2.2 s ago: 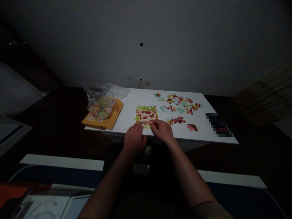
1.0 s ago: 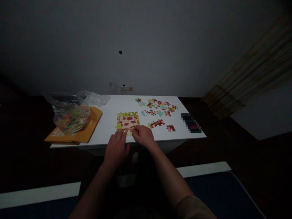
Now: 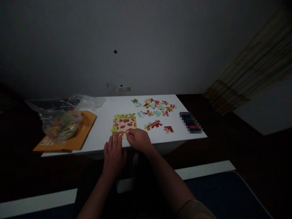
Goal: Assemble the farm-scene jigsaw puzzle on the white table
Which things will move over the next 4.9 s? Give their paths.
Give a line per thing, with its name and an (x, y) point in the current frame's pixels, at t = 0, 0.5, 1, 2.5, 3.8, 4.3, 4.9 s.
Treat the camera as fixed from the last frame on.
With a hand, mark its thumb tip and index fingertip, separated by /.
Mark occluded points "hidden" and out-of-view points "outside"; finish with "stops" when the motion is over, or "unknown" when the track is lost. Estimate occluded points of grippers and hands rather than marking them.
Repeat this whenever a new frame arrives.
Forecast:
left hand: (122, 150)/(122, 136) (121, 151)/(121, 140) (121, 150)/(120, 141) (129, 128)/(126, 120) (126, 129)/(129, 124) stops

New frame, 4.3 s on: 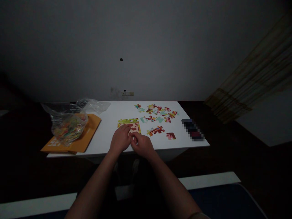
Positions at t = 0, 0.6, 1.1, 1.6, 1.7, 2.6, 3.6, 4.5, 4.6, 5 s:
left hand: (130, 133)/(132, 128) (130, 133)/(132, 128) (129, 133)/(132, 128) (129, 132)/(131, 128) (129, 133)/(131, 128) (130, 133)/(132, 128) (129, 132)/(132, 128) (130, 133)/(132, 129) (130, 133)/(133, 129) (132, 135)/(135, 135)
right hand: (131, 140)/(130, 137) (131, 140)/(130, 140) (131, 140)/(131, 141) (131, 139)/(133, 143) (131, 140)/(133, 143) (132, 141)/(133, 143) (131, 141)/(133, 144) (131, 141)/(131, 141) (134, 138)/(132, 135) (158, 106)/(155, 101)

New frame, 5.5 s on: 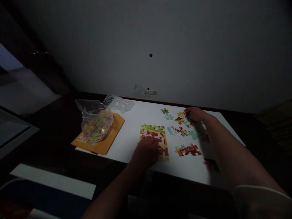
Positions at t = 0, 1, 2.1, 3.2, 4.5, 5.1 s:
purple and red puzzle piece: (188, 113) (148, 128) (146, 133) (150, 121) (148, 120) (145, 118)
left hand: (157, 148)/(160, 148) (139, 128)/(141, 127) (142, 133)/(144, 131) (147, 120)/(148, 119) (144, 120)/(146, 118) (140, 116)/(142, 115)
right hand: (187, 116)/(185, 111) (149, 128)/(148, 124) (148, 126)/(147, 130) (170, 117)/(166, 122) (188, 122)/(184, 126) (146, 134)/(147, 128)

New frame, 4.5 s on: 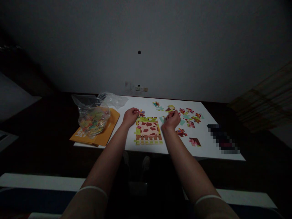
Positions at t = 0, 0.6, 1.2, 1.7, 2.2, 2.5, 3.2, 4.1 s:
purple and red puzzle piece: (141, 113) (139, 111) (135, 113) (137, 115) stops
strip of joined red puzzle pieces: (181, 133) (181, 133) (181, 133) (181, 133) (177, 132) (173, 126) (167, 118) (169, 119)
left hand: (138, 113)/(139, 112) (134, 111)/(136, 109) (133, 113)/(134, 110) (138, 120)/(138, 116) (163, 139)/(159, 127) (160, 142)/(158, 130) (159, 144)/(157, 132) (162, 143)/(160, 130)
right hand: (176, 111)/(173, 115) (141, 125)/(142, 120) (138, 136)/(141, 123) (149, 130)/(147, 126) (176, 139)/(178, 130) (167, 129)/(171, 121) (163, 119)/(165, 113) (163, 118)/(164, 112)

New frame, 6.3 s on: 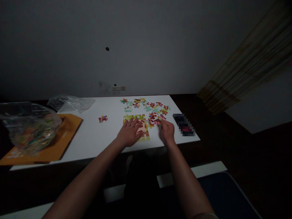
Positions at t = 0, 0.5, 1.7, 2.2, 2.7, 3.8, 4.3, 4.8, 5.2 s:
purple and red puzzle piece: (103, 119) (103, 119) (103, 119) (103, 119) (103, 119) (103, 119) (103, 119) (109, 114) hidden
left hand: (143, 132)/(141, 122) (143, 134)/(141, 123) (130, 129)/(135, 126) (114, 139)/(116, 134) (115, 140)/(116, 135) (114, 139)/(116, 136) (114, 139)/(116, 134) (112, 124)/(109, 116) (119, 110)/(116, 110)

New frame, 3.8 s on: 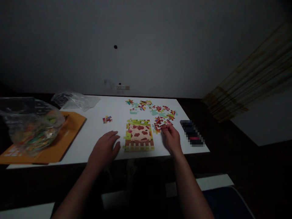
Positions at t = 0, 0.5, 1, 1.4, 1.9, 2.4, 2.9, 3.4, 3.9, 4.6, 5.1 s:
purple and red puzzle piece: (107, 120) (107, 120) (113, 114) hidden hidden hidden hidden hidden hidden hidden hidden
left hand: (118, 142)/(120, 138) (118, 142)/(120, 136) (116, 125)/(113, 116) (124, 111)/(121, 111) (128, 112)/(126, 105) (128, 112)/(125, 104) (128, 113)/(126, 107) stops

